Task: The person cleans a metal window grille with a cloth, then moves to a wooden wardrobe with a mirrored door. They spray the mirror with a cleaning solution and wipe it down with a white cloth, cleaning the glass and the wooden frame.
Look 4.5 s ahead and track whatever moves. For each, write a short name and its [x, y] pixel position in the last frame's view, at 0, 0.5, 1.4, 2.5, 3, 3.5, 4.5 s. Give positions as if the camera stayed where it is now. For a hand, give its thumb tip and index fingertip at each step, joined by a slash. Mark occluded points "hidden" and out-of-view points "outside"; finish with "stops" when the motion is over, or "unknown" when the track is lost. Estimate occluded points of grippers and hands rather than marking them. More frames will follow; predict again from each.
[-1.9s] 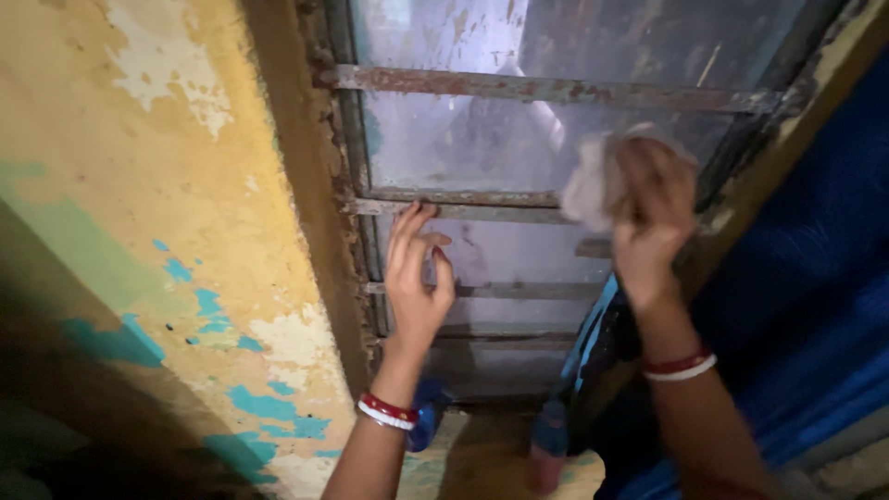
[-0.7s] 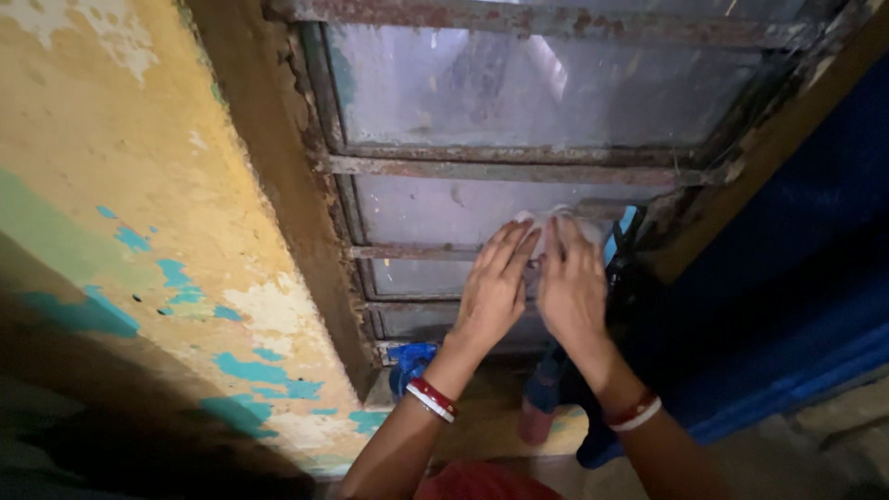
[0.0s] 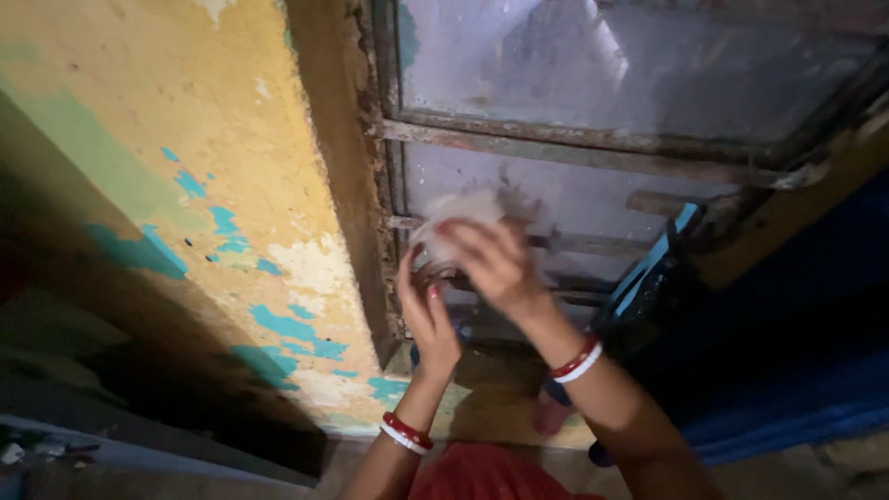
grey cloth: [458, 222] [477, 259] [494, 315] outside outside outside outside
blue spray bottle: [417, 356] [417, 356] [432, 338] outside outside outside hidden
left hand: [431, 285]/[409, 254] [456, 309]/[451, 273] [441, 348]/[413, 320] outside outside outside unknown
right hand: [458, 252]/[444, 233] [486, 284]/[469, 265] [500, 330]/[479, 312] outside outside outside unknown

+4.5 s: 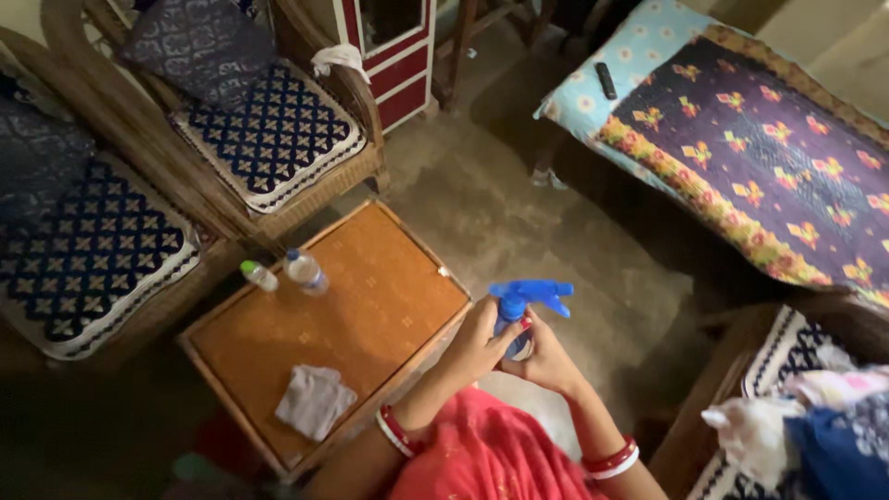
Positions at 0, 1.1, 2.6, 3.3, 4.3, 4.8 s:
blue spray bottle: [515, 322] [494, 14] outside [435, 53] [391, 53] [268, 85]
left hand: [523, 321]/[517, 301] [506, 14]/outside [422, 2]/outside [434, 59]/[418, 43] [403, 63]/[374, 49] [275, 74]/[238, 74]
right hand: [495, 362]/[500, 304] outside outside [422, 9]/[425, 1] [387, 35]/[384, 26] [264, 66]/[240, 57]

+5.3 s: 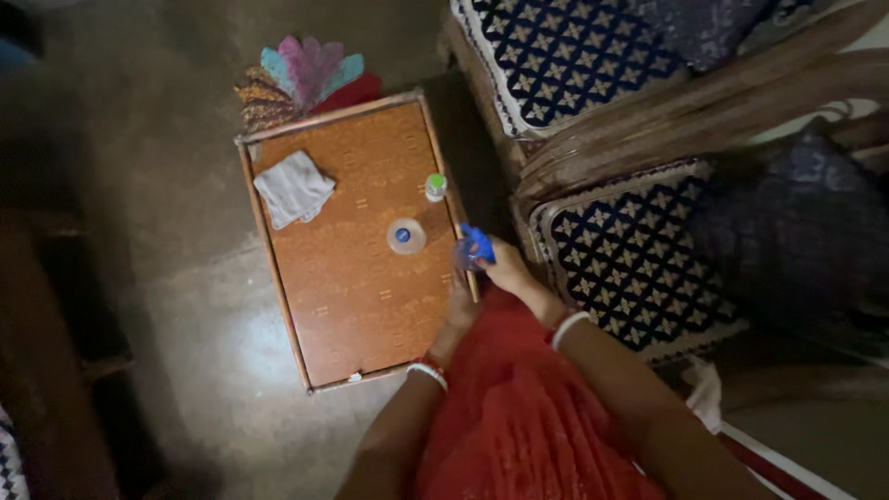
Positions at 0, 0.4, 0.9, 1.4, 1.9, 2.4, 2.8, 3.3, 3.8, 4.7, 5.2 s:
blue spray bottle: [472, 253] [440, 279] [452, 267] [452, 267] hidden hidden hidden hidden hidden hidden hidden
white cloth: [704, 394] [704, 394] [704, 394] [725, 399] outside outside outside outside outside hidden hidden
left hand: [492, 282]/[460, 248] [481, 294]/[454, 271] [598, 312]/[583, 277] [734, 398]/[746, 386] outside outside outside unknown
right hand: [475, 260]/[475, 248] [436, 287]/[436, 269] [634, 313]/[639, 301] [733, 421]/[738, 418] outside unknown

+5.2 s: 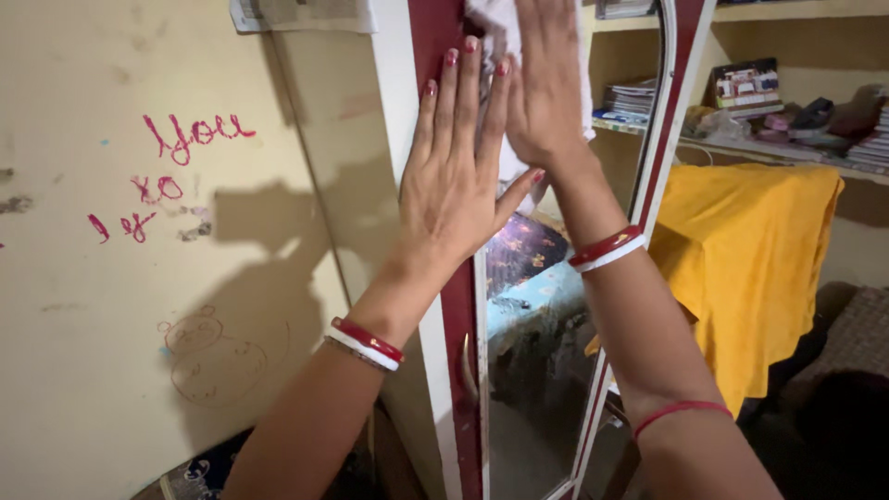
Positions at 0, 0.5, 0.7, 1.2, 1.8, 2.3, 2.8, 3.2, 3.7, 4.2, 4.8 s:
white cloth: [535, 76] [604, 62] [625, 89] [617, 190] [503, 68] [524, 46] [512, 221] [509, 325] [533, 178] [548, 115] [577, 156]
left hand: [540, 175]/[492, 67] [529, 162]/[480, 67] [526, 157]/[483, 67] [523, 161]/[484, 71] [508, 149]/[482, 73] [531, 152]/[503, 66] [533, 158]/[494, 73] [529, 156]/[493, 76] [536, 165]/[500, 75] [532, 156]/[494, 73] [530, 159]/[487, 82]
right hand: [509, 60]/outside [592, 28]/outside [620, 52]/[683, 10] [610, 167]/[660, 137] [531, 36]/[557, 2] [491, 104]/[507, 56] [501, 255]/[498, 222] [497, 364]/[497, 323] [502, 200]/[514, 147] [532, 76]/[560, 38] [561, 172]/[588, 137]

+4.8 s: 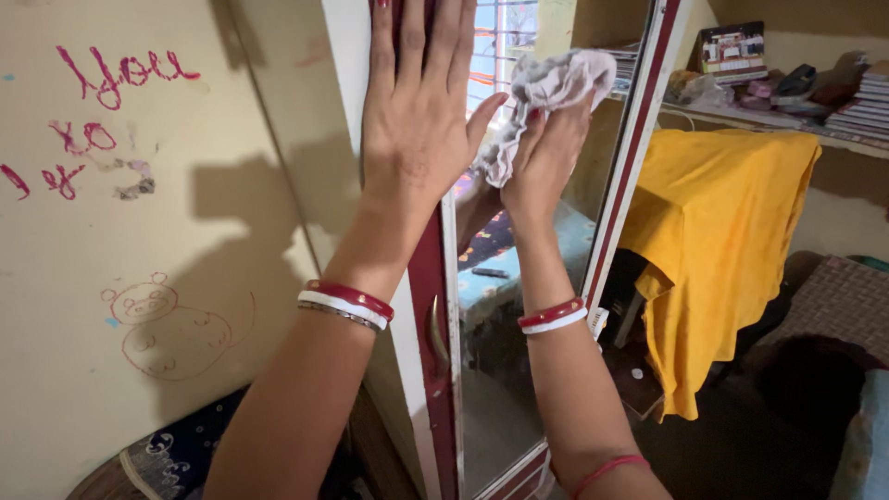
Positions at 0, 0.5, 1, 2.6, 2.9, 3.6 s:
white cloth: [558, 97] [565, 175] [572, 237] hidden [539, 31] [600, 95]
left hand: [505, 91]/outside [504, 88]/[452, 13] [505, 87]/[455, 28] [518, 105]/[468, 1] [531, 138]/[506, 37] [534, 137]/[503, 53]
right hand: [540, 114]/[571, 77] [556, 188]/[582, 159] [573, 240]/[581, 224] unknown

